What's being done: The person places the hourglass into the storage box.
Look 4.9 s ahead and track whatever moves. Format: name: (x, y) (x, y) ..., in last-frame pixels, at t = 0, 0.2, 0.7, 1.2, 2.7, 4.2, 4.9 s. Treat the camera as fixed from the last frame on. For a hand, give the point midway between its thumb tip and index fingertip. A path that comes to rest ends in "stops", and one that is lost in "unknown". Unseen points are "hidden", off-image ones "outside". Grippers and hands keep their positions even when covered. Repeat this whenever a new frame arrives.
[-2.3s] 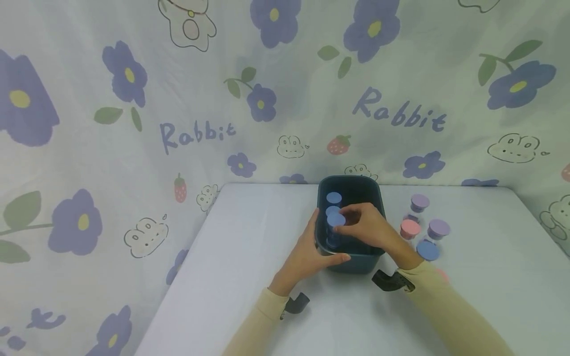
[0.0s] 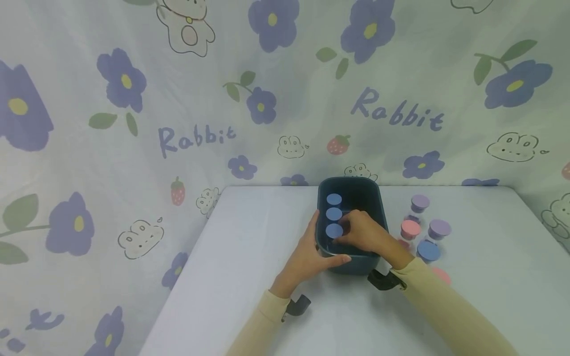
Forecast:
blue hourglass: (425, 256) (425, 256) (425, 256) (425, 256) (425, 256) (424, 251) (428, 234)
right hand: (327, 238) (330, 232) (356, 213) (401, 210) (428, 251) (430, 246) (435, 228)

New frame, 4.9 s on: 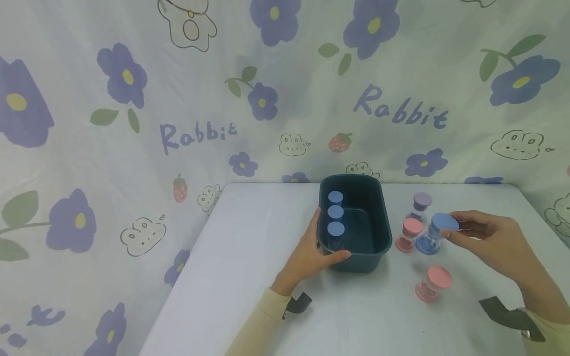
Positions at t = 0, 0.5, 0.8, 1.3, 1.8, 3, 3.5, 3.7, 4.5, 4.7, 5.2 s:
blue hourglass: (436, 233) (423, 220) (410, 216) (388, 214) (365, 218) (335, 236) (333, 241) (335, 242) (335, 247) stops
right hand: (439, 227) (428, 213) (415, 207) (389, 204) (363, 209) (329, 232) (326, 241) (327, 243) (327, 247) stops

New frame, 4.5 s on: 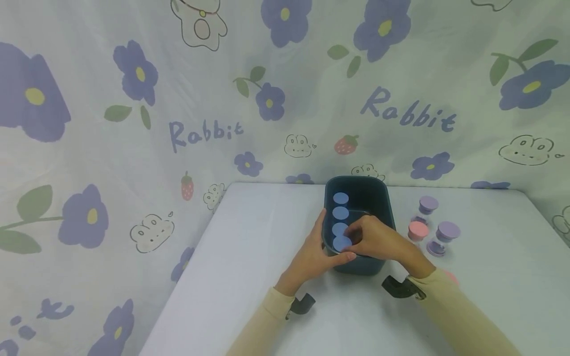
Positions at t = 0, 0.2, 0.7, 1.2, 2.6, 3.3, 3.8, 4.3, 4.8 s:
purple hourglass: (443, 239) (443, 239) (443, 239) (443, 239) (443, 239) (443, 239) (443, 234) (442, 234) (442, 224)
right hand: (335, 246) (335, 246) (336, 248) (339, 244) (440, 202) (441, 213) (435, 226) (436, 228) (438, 217)

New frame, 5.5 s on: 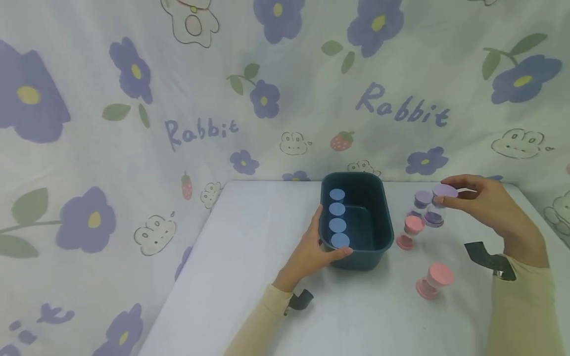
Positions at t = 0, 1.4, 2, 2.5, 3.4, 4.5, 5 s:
purple hourglass: (439, 205) (393, 180) (373, 180) (364, 185) (357, 191) (353, 198) (352, 200)
right hand: (432, 192) (383, 166) (361, 166) (353, 172) (345, 182) (342, 190) (342, 193)

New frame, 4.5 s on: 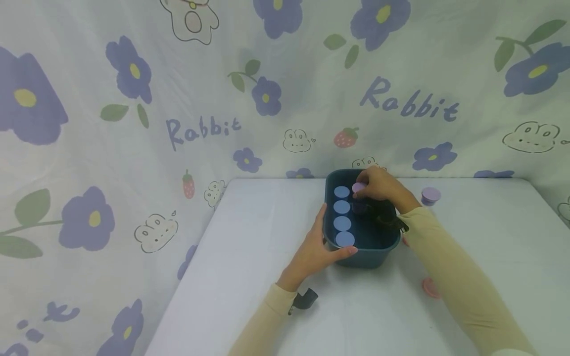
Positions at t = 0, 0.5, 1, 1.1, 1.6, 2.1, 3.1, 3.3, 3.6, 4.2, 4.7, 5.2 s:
purple hourglass: (427, 201) (427, 201) (427, 201) (427, 201) (427, 201) (427, 201) (427, 201) (427, 201) (427, 202) (430, 201) (436, 195) (436, 192)
right hand: (347, 188) (347, 191) (347, 193) (346, 193) (347, 190) (386, 167) (439, 188) (433, 194) (426, 198) (428, 196) (434, 189) (435, 182)

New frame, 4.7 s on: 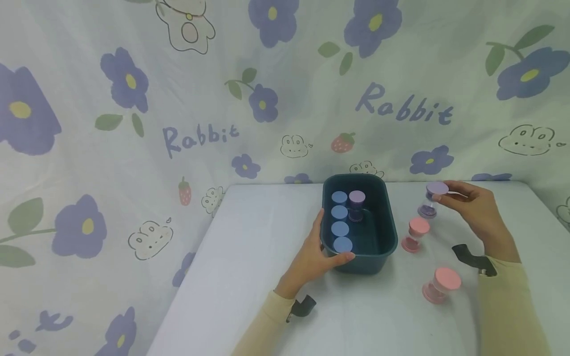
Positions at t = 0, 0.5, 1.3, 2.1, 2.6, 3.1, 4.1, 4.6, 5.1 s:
purple hourglass: (432, 199) (431, 195) (408, 195) (375, 192) (361, 202) (356, 209) (359, 219) stops
right hand: (431, 192) (431, 185) (409, 184) (372, 180) (356, 193) (350, 202) (352, 213) stops

